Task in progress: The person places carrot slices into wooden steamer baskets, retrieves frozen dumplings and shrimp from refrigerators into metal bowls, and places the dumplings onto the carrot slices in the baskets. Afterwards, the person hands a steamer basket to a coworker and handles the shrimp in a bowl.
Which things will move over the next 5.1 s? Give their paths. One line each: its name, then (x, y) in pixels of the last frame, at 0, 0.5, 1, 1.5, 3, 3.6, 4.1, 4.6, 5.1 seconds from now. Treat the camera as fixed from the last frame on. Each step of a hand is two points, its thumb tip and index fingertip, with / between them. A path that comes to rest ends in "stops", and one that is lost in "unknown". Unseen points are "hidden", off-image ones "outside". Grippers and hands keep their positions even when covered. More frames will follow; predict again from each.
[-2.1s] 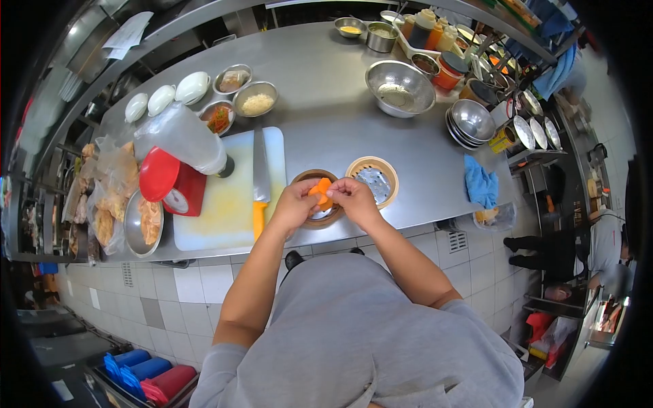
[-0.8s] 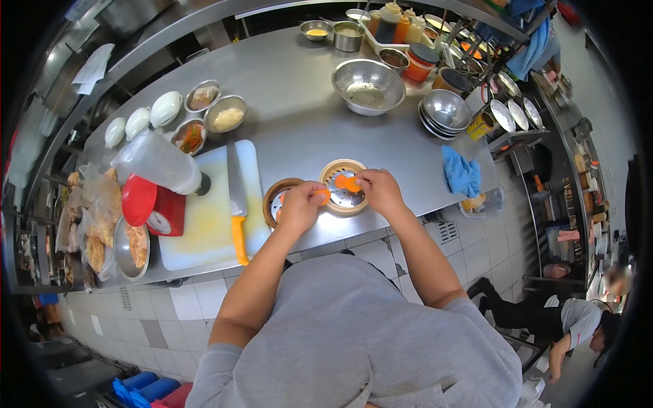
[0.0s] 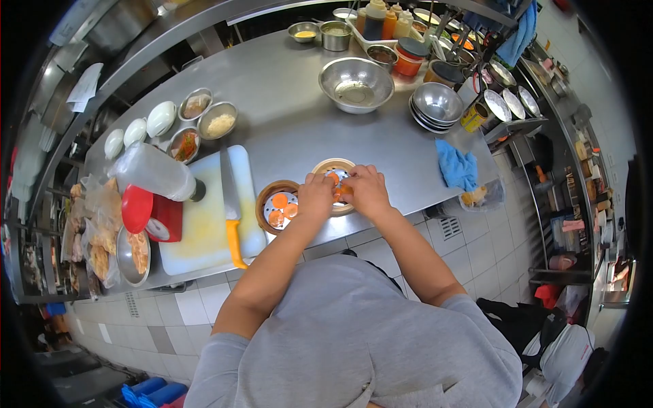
left hand: (333, 185)/(333, 181) (323, 190)/(322, 186) (336, 194)/(334, 187) (264, 213)/(262, 211) (86, 213)/(88, 210) (98, 224)/(97, 220) (118, 291)/(112, 288) (122, 280)/(113, 271) (138, 296)/(129, 287)
right hand: (347, 194)/(344, 182) (351, 188)/(348, 179) (343, 188)/(340, 172) (297, 204)/(294, 196) (304, 241)/(310, 222) (314, 236)/(323, 219) (314, 234)/(323, 219) (311, 237)/(319, 221) (313, 240)/(321, 223)

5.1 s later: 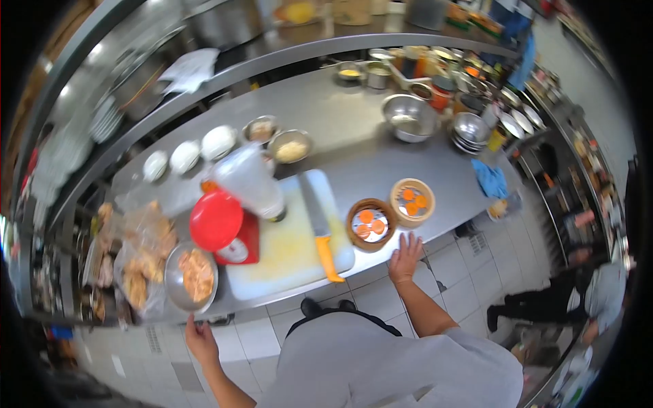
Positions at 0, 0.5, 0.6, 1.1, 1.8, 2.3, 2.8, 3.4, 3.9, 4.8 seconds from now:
small steel bowl: (471, 129) (471, 129) (471, 129) (471, 129) (474, 113) (402, 187) (281, 384) (296, 364) (355, 407) outside
small steel bowl: hidden hidden hidden hidden (473, 136) (473, 136) (473, 136) (465, 133) (478, 124) outside
left hand: (205, 323)/(193, 313) (252, 300)/(248, 299) (263, 295)/(261, 298) (292, 288)/(276, 274) (334, 317)/(316, 302) (306, 363)/(300, 362) (288, 397)/(281, 384) (305, 382)/(282, 381) outside outside
right hand: (397, 249)/(403, 234) (398, 251)/(406, 235) (401, 253)/(409, 237) (475, 187)/(482, 175) (483, 120)/(483, 120) (425, 230)/(418, 227) (316, 387)/(302, 390) (463, 142)/(467, 129) (472, 123)/(475, 122) outside

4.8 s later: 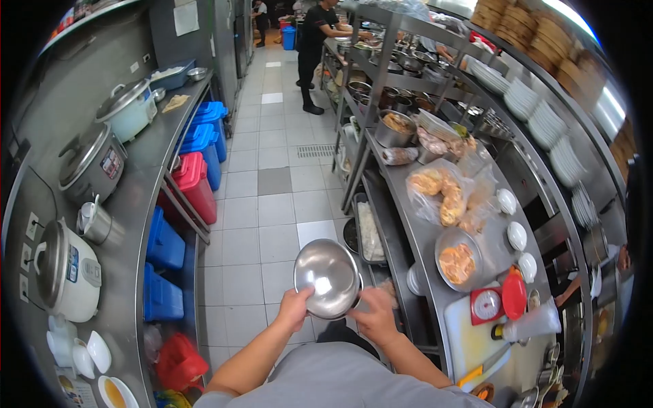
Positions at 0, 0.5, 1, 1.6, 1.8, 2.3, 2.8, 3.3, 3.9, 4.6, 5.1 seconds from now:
small steel bowl: (326, 277) (319, 167) (356, 203) (328, 158) (324, 136) (313, 93) (310, 87) (290, 53) (285, 37) stops
gray freezer door: hidden hidden hidden (229, 37) (229, 37) (229, 37) (229, 37) (229, 37) (229, 37) (236, 23) (238, 19)
left hand: (313, 288)/(318, 289) (295, 168)/(278, 142) (223, 243)/(219, 249) (234, 84)/(233, 85) (243, 102)/(240, 101) (241, 106)/(239, 109) (259, 59)/(258, 58) (246, 75)/(245, 78) (243, 60)/(240, 62) (238, 9)/(235, 8) (239, 11)/(236, 11)
right hand: (356, 313)/(349, 306) (322, 176)/(322, 175) (364, 205)/(366, 207) (334, 162)/(340, 167) (329, 139)/(334, 143) (319, 95)/(327, 97) (312, 89)/(315, 93) (293, 54)/(293, 56) (285, 38)/(286, 40) (294, 37)/(294, 39) (290, 34)/(290, 36)

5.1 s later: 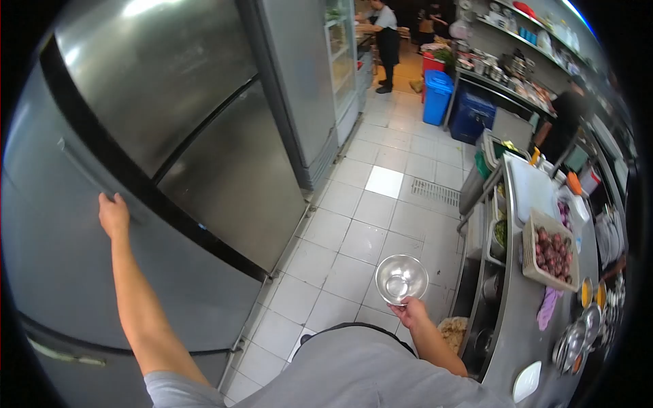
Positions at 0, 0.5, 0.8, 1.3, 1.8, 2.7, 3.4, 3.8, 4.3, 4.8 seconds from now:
small steel bowl: (401, 279) (323, 265) (280, 256) (264, 266) (253, 257) (171, 275) (160, 278) (159, 268) (163, 268) (165, 264)
gray freezer door: (117, 260) (111, 377) (123, 403) hidden hidden hidden hidden hidden hidden hidden
handful of white frozen dumplings: hidden hidden hidden hidden hidden (36, 202) (163, 282) (162, 271) (166, 270) (168, 268)
left hand: (114, 191)/(106, 191) outside unknown
right hand: (402, 298)/(400, 292) (335, 279)/(332, 277) (296, 269)/(293, 264) (275, 277)/(274, 274) (255, 271)/(259, 264) (182, 270)/(181, 266) (169, 274)/(170, 274) (170, 266)/(167, 260) (172, 266)/(171, 259) (174, 263)/(175, 257)

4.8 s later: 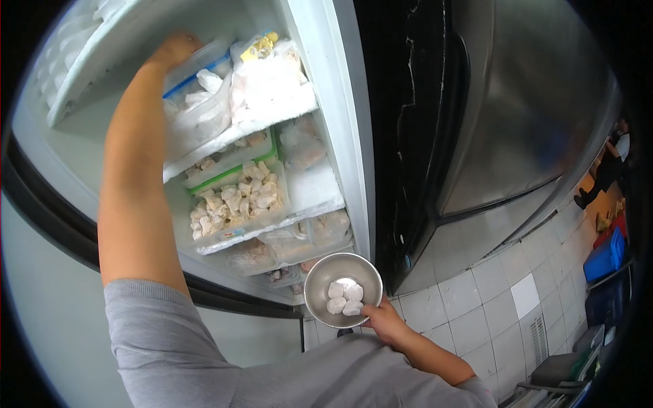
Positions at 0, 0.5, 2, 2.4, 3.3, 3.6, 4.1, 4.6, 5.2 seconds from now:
small steel bowl: (344, 290) (336, 294) (415, 344) (393, 391) outside outside outside outside hidden
gray freezer door: (66, 311) (66, 311) (195, 355) (192, 380) stops
handful of white frozen dumplings: (345, 298) (338, 302) (421, 347) (400, 395) outside hidden hidden hidden hidden
handful of white frozen dumplings: hidden (182, 188) (407, 348) (384, 394) outside hidden hidden hidden hidden
left hand: (200, 43)/(197, 43) (234, 158)/(217, 133) outside outside outside outside outside outside outside
right hand: (360, 308)/(362, 288) (355, 311)/(350, 299) (432, 352)/(419, 348) (415, 399)/(401, 386) outside outside outside (210, 407)/outside (127, 310)/(121, 312)

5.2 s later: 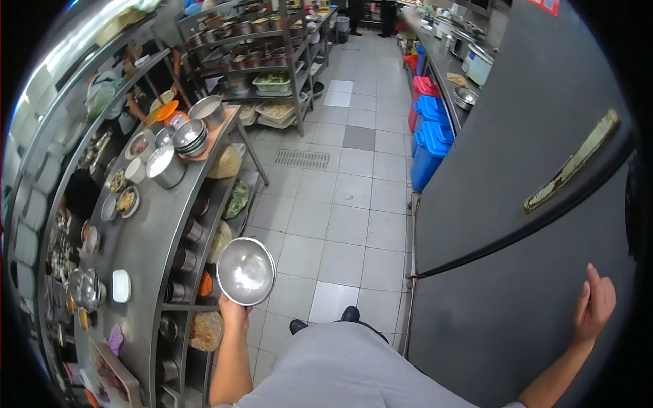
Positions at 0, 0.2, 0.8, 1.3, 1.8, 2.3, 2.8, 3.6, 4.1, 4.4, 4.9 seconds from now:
small steel bowl: hidden hidden hidden hidden (203, 348) (208, 369) (233, 383) outside outside outside (227, 387)
small steel bowl: (245, 271) (248, 272) (218, 313) (215, 322) (218, 327) (214, 342) (238, 356) (233, 390) outside outside (244, 373)
gray refrigerator door with worn pale handle: (515, 153) (515, 153) (494, 165) (485, 187) (434, 194) (422, 157) (441, 170) (452, 221) (443, 236) (439, 237) (438, 226)
left hand: (240, 283)/(240, 280) (242, 283)/(242, 279) (218, 327)/(217, 322) (209, 340)/(211, 337) (214, 348)/(215, 343) (218, 366)/(218, 361) (245, 377)/(243, 371) (244, 407)/(241, 403) outside outside (248, 389)/(246, 385)
right hand: (590, 278)/(590, 264) (594, 255)/(596, 241) (575, 140)/(577, 136) (567, 129)/(564, 132) (470, 82)/(497, 82) (391, 50)/(427, 41) (417, 64)/(457, 58) (465, 89)/(501, 83) (476, 101)/(509, 91) (471, 96)/(503, 85) (470, 96)/(512, 93)

